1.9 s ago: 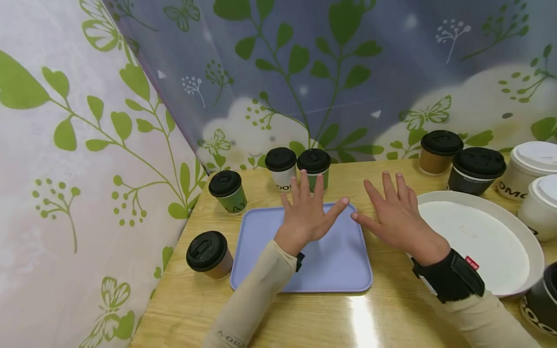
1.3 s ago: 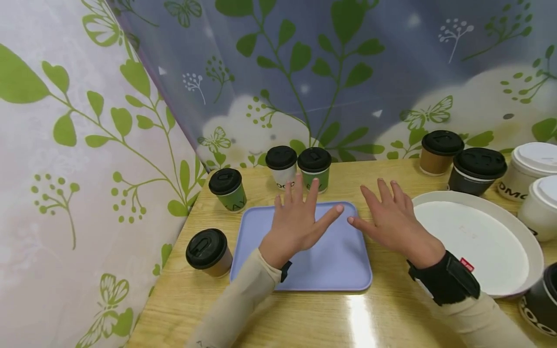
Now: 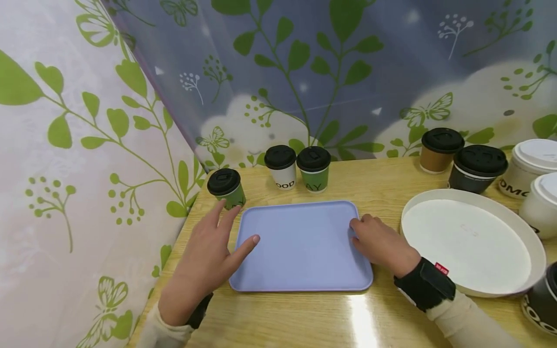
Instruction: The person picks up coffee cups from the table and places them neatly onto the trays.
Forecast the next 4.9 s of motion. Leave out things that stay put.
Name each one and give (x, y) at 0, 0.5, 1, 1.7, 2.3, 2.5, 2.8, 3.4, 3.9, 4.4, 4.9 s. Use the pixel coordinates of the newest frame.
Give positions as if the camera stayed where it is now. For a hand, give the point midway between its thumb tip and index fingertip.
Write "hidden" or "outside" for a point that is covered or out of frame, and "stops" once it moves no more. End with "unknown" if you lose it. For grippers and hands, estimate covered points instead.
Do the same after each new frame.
brown paper cup with black lid: (208, 252) (208, 252) (208, 252) (208, 252) (212, 250) (212, 250) (212, 249) (213, 245) (217, 241) (219, 237) (225, 234)
left hand: (250, 220) (233, 230) (226, 235) (226, 237) (225, 235) (225, 235) (224, 233) (223, 229) (228, 225) (228, 222) (234, 220)

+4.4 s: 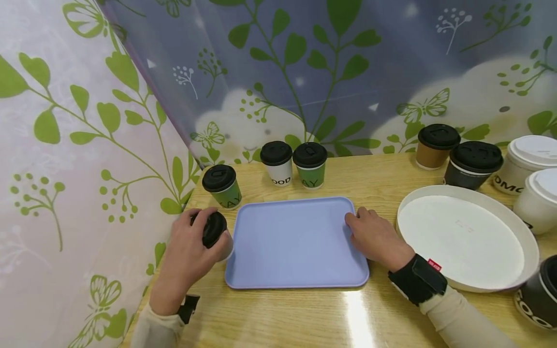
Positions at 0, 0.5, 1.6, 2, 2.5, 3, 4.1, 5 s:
brown paper cup with black lid: (213, 236) (219, 233) (226, 231) (228, 230) (232, 228) (233, 227) (240, 221) (248, 216)
left hand: (224, 219) (230, 218) (237, 215) (240, 214) (243, 211) (244, 211) (251, 206) (259, 201)

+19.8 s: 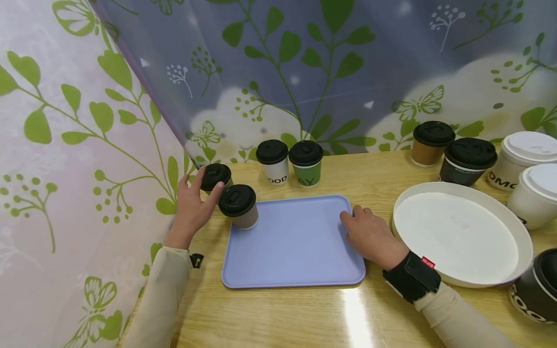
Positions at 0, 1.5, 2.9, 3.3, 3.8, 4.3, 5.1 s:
green paper cup with black lid: (218, 184) (216, 185) (210, 188) (205, 191) (197, 193) (197, 193) (205, 205)
left hand: (217, 175) (218, 177) (215, 179) (212, 179) (201, 179) (201, 179) (212, 191)

